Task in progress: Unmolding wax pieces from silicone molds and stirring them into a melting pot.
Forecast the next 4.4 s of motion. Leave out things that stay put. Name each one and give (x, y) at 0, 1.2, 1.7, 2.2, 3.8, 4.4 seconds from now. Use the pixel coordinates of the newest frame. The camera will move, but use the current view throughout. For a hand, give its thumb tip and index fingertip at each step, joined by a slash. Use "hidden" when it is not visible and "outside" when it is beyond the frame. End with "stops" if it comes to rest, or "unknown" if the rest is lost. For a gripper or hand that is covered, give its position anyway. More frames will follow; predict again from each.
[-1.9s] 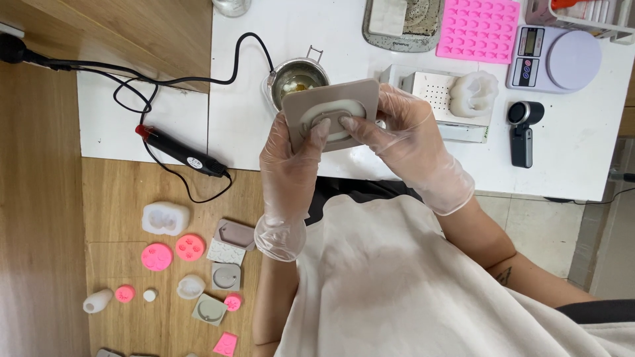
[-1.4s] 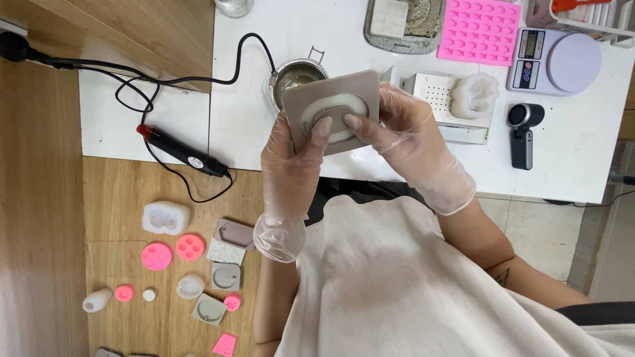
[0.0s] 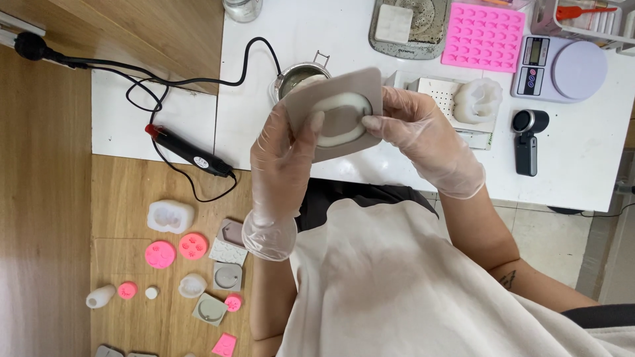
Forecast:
taupe silicone mold with white oval wax ring: (334, 116) (388, 105) (425, 95) (414, 98) (418, 38) (400, 37)
left hand: (324, 118)/(311, 93) (368, 110)/(351, 93) (399, 101)/(389, 90) (393, 103)/(381, 88) (289, 297)/(286, 297) (274, 285)/(275, 289)
right hand: (353, 127)/(348, 97) (397, 116)/(403, 101) (432, 107)/(441, 95) (429, 115)/(436, 97) (480, 82)/(482, 19) (465, 67)/(454, 14)

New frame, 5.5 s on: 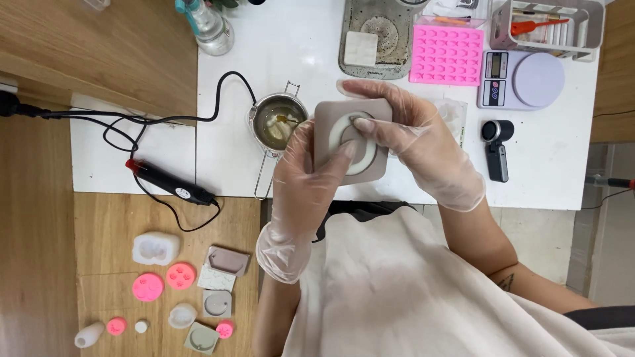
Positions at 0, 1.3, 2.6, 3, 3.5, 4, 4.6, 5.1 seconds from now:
taupe silicone mold with white oval wax ring: (352, 142) (354, 116) (360, 122) (359, 123) (356, 121) (336, 134) (347, 127) (348, 128)
left hand: (349, 150)/(332, 122) (327, 113)/(326, 115) (329, 116)/(331, 136) (328, 113)/(332, 132) (335, 135)/(331, 140) (303, 116)/(308, 131) (306, 113)/(317, 132) (308, 111)/(318, 132)
right hand: (359, 129)/(347, 88) (376, 87)/(367, 94) (392, 84)/(387, 101) (390, 78)/(386, 106) (394, 87)/(386, 106) (359, 96)/(367, 120) (375, 84)/(372, 114) (380, 83)/(374, 112)

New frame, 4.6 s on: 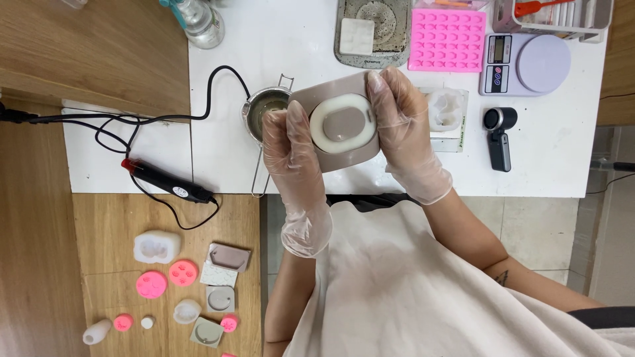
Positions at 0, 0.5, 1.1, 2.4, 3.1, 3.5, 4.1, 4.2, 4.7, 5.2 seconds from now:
taupe silicone mold with white oval wax ring: (340, 122) (342, 123) (336, 106) (355, 113) (352, 119) (349, 118) (345, 101) (339, 98) (333, 91) (343, 89)
left hand: (297, 108)/(309, 128) (298, 106)/(310, 128) (313, 126)/(306, 111) (319, 98)/(326, 111) (313, 101)/(317, 113) (309, 105)/(314, 115) (319, 120)/(325, 131) (314, 119)/(324, 129) (313, 112)/(319, 113) (321, 112)/(328, 118)
right hand: (369, 75)/(367, 108) (375, 74)/(368, 106) (378, 79)/(373, 109) (375, 62)/(378, 97) (376, 68)/(368, 93) (370, 70)/(369, 101) (382, 57)/(373, 87) (390, 67)/(367, 86) (377, 71)/(367, 106) (386, 80)/(378, 108)

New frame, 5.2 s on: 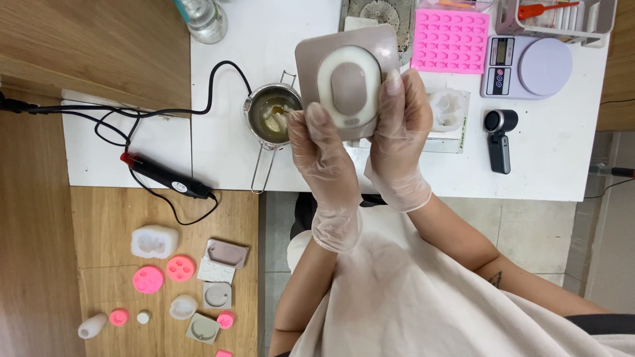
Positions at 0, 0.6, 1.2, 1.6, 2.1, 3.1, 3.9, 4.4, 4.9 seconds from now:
taupe silicone mold with white oval wax ring: (347, 84) (360, 74) (367, 77) (367, 83) (368, 85) (376, 77) (373, 85) (357, 106) (356, 120)
left hand: (325, 107)/(331, 113) (360, 127)/(350, 125) (329, 125)/(338, 129) (331, 124)/(342, 133) (325, 89)/(336, 118) (335, 103)/(343, 120) (327, 116)/(341, 132) (315, 109)/(325, 105) (345, 130)/(330, 110)
right hand: (391, 76)/(381, 104) (415, 72)/(385, 73) (421, 80)/(398, 96) (422, 82)/(401, 103) (420, 70)/(409, 109) (422, 79)/(408, 102) (429, 81)/(409, 111) (387, 97)/(379, 76) (357, 127)/(365, 109)

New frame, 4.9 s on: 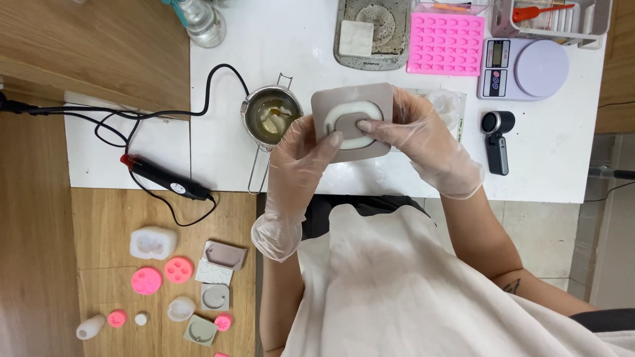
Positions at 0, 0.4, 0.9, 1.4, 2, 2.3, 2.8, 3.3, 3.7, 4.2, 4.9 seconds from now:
taupe silicone mold with white oval wax ring: (352, 123) (351, 127) (339, 131) (319, 134) (315, 191) (299, 206) (290, 209) (293, 207) stops
gold stirring spoon: (292, 114) (292, 114) (292, 114) (292, 114) (292, 114) (292, 114) (292, 114) (292, 114) (292, 114) (292, 114) (274, 110)
left hand: (341, 133)/(328, 114) (333, 139)/(324, 123) (316, 139)/(310, 122) (310, 137)/(292, 126) (308, 182)/(307, 178) (290, 197)/(289, 197) (277, 199)/(278, 202) (282, 193)/(282, 197) (286, 194)/(286, 197) (287, 195)/(287, 199) (281, 205)/(281, 198)
right hand: (353, 130)/(361, 112) (346, 131)/(355, 110) (334, 142)/(341, 110) (312, 129)/(316, 106) (318, 179)/(314, 167) (319, 172)/(319, 166) (299, 143)/(303, 138) (293, 141)/(307, 140) (290, 146)/(300, 141) (297, 150)/(308, 146) (279, 111)/(270, 106)

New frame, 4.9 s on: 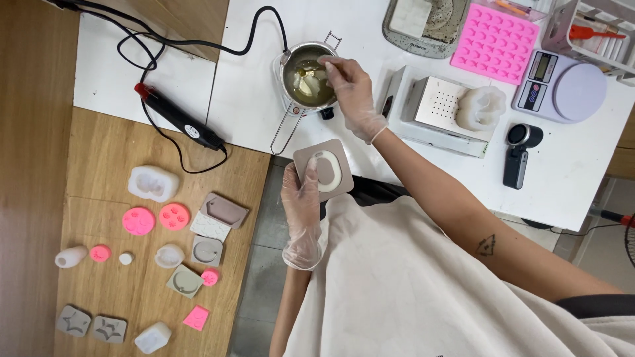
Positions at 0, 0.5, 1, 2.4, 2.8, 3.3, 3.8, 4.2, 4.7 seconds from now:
taupe silicone mold with white oval wax ring: (323, 171) (335, 170) (344, 128) (338, 156) (330, 134) (391, 107) (441, 102) (464, 98) (485, 90)
gold stirring spoon: (321, 68) (327, 78) (333, 75) (330, 84) stops
left hand: (312, 167)/(310, 161) (338, 161)/(329, 153) (346, 118)/(336, 111) (330, 144)/(326, 143) (312, 126)/(316, 123) (395, 112)/(379, 93) (449, 111)/(433, 89) (475, 103)/(458, 88) (485, 95)/(474, 78)
right hand: (329, 69)/(320, 63) (337, 68)/(328, 73) (350, 67)/(341, 68) (343, 64)/(338, 75) (352, 69)/(363, 43) (400, 99)/(396, 89) (442, 107)/(444, 94) (461, 105)/(466, 92) (499, 89)/(493, 76)

